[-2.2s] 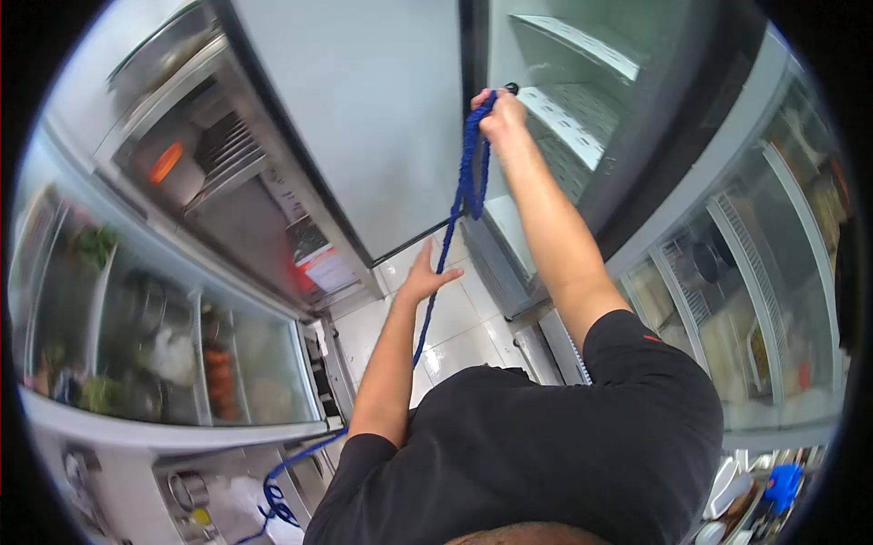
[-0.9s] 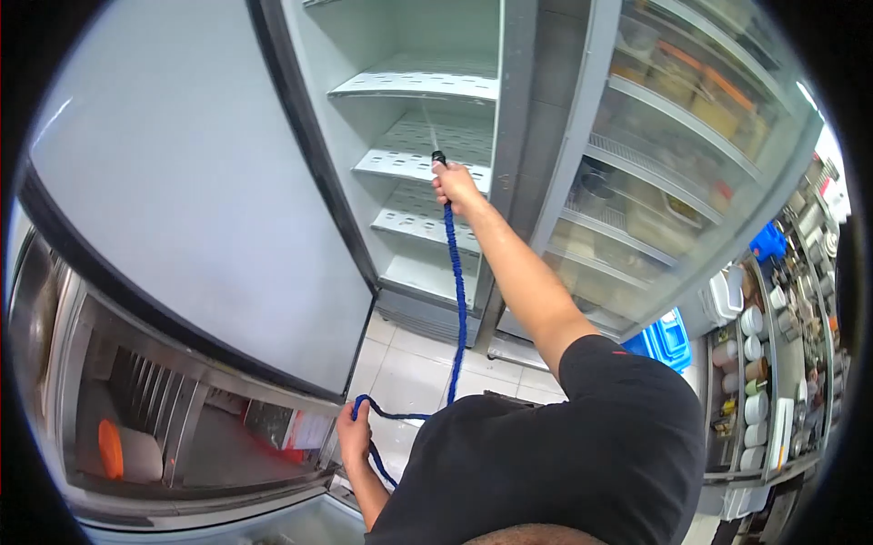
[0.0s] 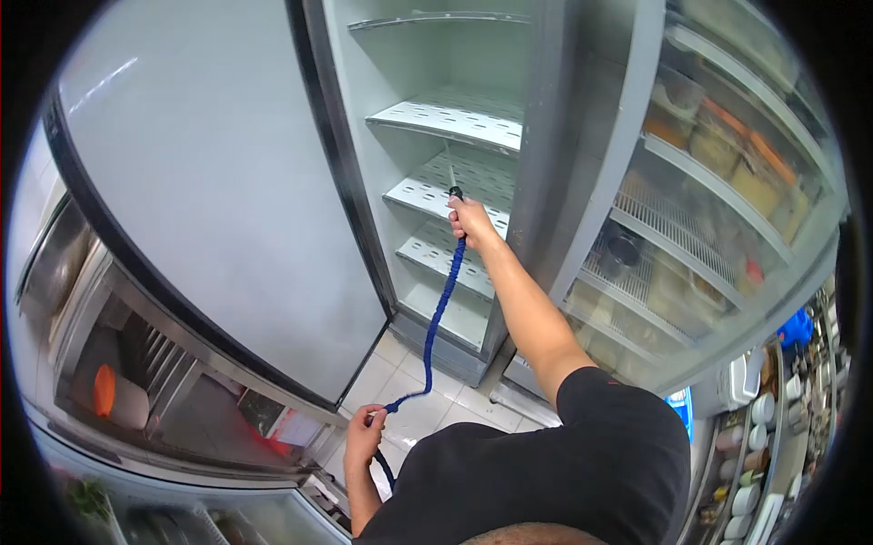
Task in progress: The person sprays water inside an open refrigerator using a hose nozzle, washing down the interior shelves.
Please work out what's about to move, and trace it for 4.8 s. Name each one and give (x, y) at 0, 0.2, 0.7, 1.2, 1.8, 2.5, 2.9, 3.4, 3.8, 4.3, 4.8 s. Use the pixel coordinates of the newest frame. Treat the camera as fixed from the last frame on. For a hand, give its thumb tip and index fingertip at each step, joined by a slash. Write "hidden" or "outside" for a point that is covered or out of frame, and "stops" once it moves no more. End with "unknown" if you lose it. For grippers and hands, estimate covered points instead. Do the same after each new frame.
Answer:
blue expandable hose with black nozzle: (435, 322) (452, 334) (457, 338) (384, 268) (440, 282) (392, 254) (401, 253) (420, 253) (391, 246) (409, 244) (457, 262)
left hand: (385, 412)/(383, 409) (386, 413)/(385, 410) (384, 415)/(382, 412) (369, 414)/(363, 404) (323, 430)/(316, 418) (321, 432)/(313, 421) (324, 435)/(318, 425) (325, 433)/(318, 422) (334, 433)/(327, 421) (332, 434)/(325, 422) (335, 427)/(329, 415)
right hand: (449, 199)/(451, 205) (448, 199)/(449, 204) (446, 195)/(447, 204) (438, 78)/(428, 97) outside outside outside outside outside outside outside

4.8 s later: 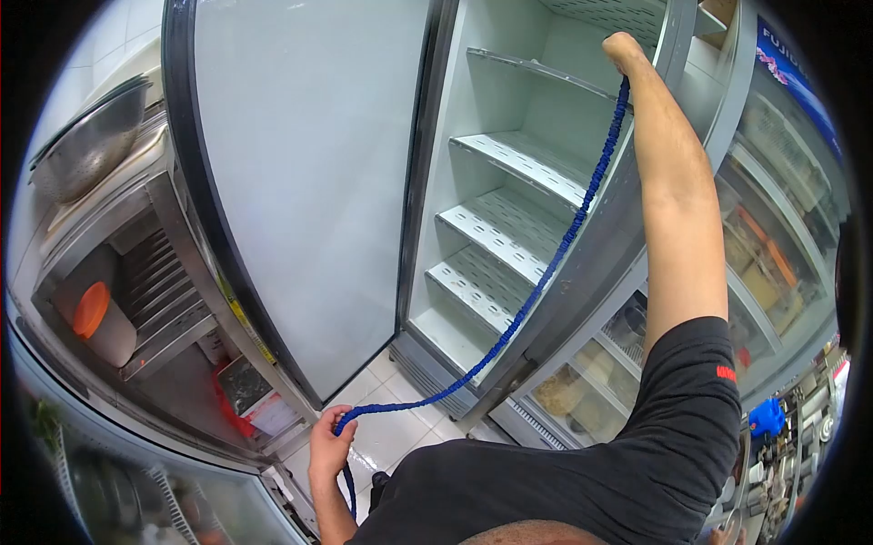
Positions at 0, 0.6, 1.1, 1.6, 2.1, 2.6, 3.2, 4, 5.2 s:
blue expandable hose with black nozzle: (536, 293) (485, 258) (482, 253) (520, 280) (478, 255) (461, 241) (506, 245) (444, 234) (415, 215)
left hand: (354, 424)/(350, 411) (356, 426)/(351, 413) (355, 429)/(348, 415) (355, 426)/(352, 414) (342, 405)/(339, 392) (330, 406)/(327, 393) (333, 406)/(330, 394) (338, 423)/(333, 410) (318, 397)/(319, 384)
right hand: (609, 48)/(611, 55) (551, 14)/(558, 22) (535, 33)/(545, 36) (628, 17)/(633, 11) (624, 44)/(628, 48) (616, 59)/(619, 57) (594, 6)/(603, 17) (616, 31)/(607, 33) (613, 27)/(597, 23)

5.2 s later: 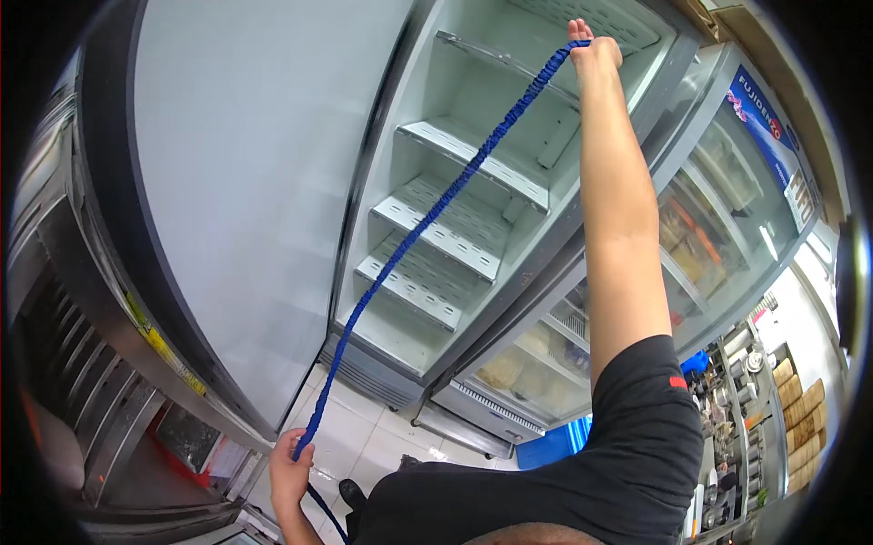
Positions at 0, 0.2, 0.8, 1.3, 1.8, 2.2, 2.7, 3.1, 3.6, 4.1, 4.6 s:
blue expandable hose with black nozzle: (416, 232) (435, 264) (453, 268) (442, 231) (586, 322) (643, 363) (631, 350) (644, 357) (637, 387) (626, 373) (609, 402)
left hand: (311, 448)/(305, 433) (309, 453)/(303, 438) (321, 444)/(316, 430) (323, 440)/(317, 425) (350, 451)/(343, 436) (424, 484)/(415, 469) (483, 505)/(474, 495) (488, 506)/(480, 494) (487, 505)/(479, 494) (496, 499)/(489, 488) (493, 503)/(487, 492)
right hand: (610, 46)/(591, 36) (601, 72)/(581, 56) (588, 67)/(572, 56) (604, 55)/(592, 54) (673, 58)/(675, 63) (707, 69)/(706, 70) (704, 102)/(697, 98) (704, 111)/(699, 108) (697, 151)/(691, 145) (691, 170)/(689, 164) (658, 223)/(657, 211)

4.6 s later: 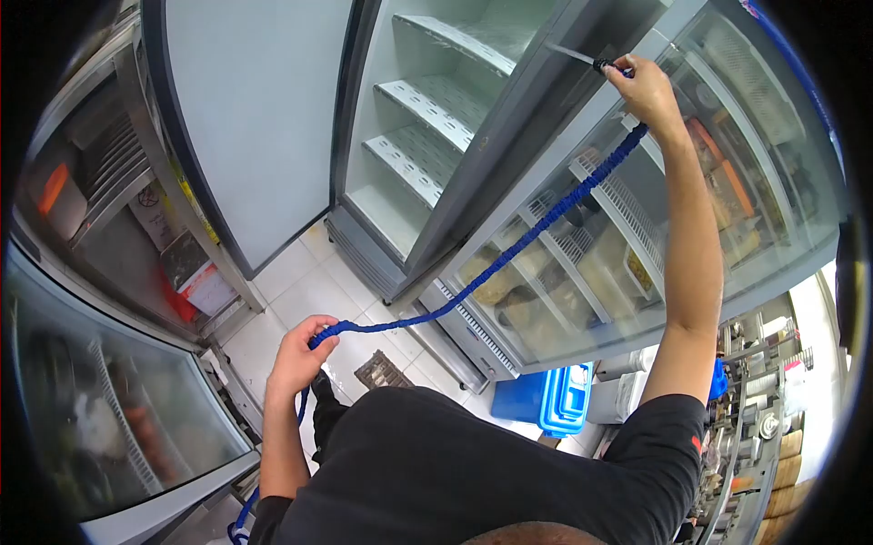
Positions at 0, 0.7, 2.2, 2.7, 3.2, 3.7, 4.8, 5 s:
blue expandable hose with black nozzle: (499, 262) (447, 292) (405, 307) (377, 301) (348, 268) (306, 142) (374, 146) (355, 131)
left hand: (336, 341)/(336, 325) (340, 343)/(339, 327) (333, 336)/(331, 322) (306, 327)/(305, 313) (263, 300)/(264, 289) (231, 284)/(233, 275) (250, 267)/(251, 258) (245, 266)/(247, 257)
right hand: (607, 67)/(618, 65) (528, 165)/(539, 158) (475, 226)/(484, 220) (439, 248)/(449, 244) (418, 167)/(419, 177) (477, 14)/(469, 18) (512, 4)/(507, 11) (512, 4)/(505, 9)

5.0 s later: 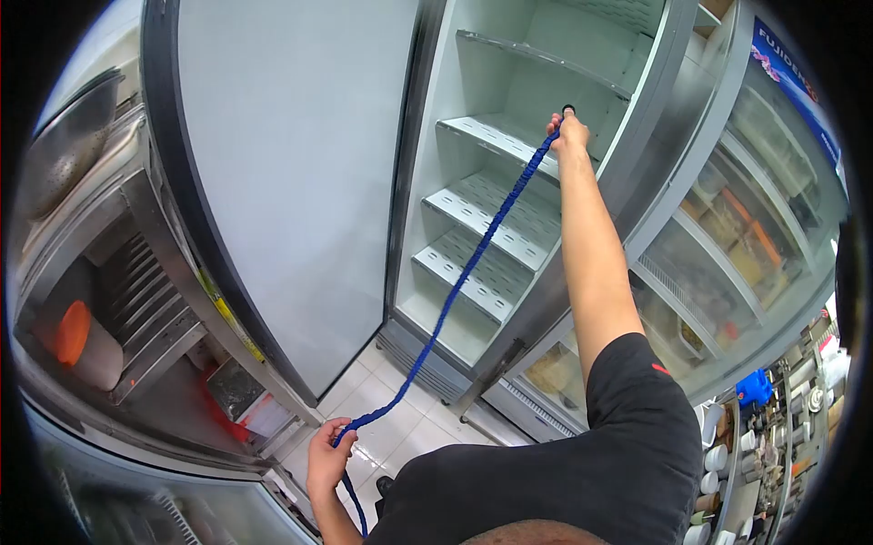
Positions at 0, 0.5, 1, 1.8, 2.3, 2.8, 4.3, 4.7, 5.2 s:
blue expandable hose with black nozzle: (457, 287) (475, 292) (512, 327) (492, 301) (514, 332) (471, 302) (466, 313) (503, 328) (469, 314)
left hand: (354, 434)/(350, 423) (355, 454)/(350, 443) (377, 463)/(369, 451) (382, 467)/(375, 456) (383, 472)/(376, 459) stops
right hand: (565, 106)/(559, 113) (544, 98)/(543, 106) (547, 98)/(541, 104) (568, 97)/(561, 101) (560, 94)/(553, 97) (557, 90)/(551, 93) (566, 88)/(564, 96) (562, 89)/(560, 96) (553, 86)/(552, 92)

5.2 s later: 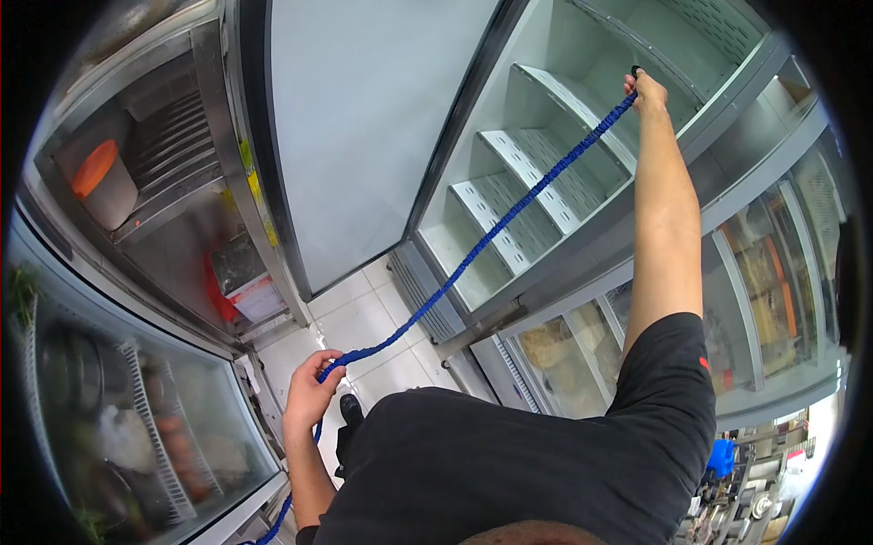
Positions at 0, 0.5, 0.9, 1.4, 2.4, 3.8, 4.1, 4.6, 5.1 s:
blue expandable hose with black nozzle: (488, 237) (482, 231) (493, 232) (473, 208) (510, 214) (534, 237) (512, 195) (557, 175) (570, 192)
left hand: (343, 370)/(341, 358) (343, 372)/(340, 358) (343, 371)/(341, 358) (341, 369)/(338, 356) (332, 352)/(330, 339) (339, 319)/(343, 308) (340, 303)/(343, 293) (350, 293)/(354, 281) (348, 283)/(351, 272)
right hand: (636, 68)/(634, 74) (608, 43)/(606, 50) (593, 30)/(593, 38) (601, 17)/(609, 27) (621, 11)/(627, 1) (731, 77)/(731, 69) (724, 77)/(725, 66) (720, 42)/(718, 41) (717, 42)/(717, 43)

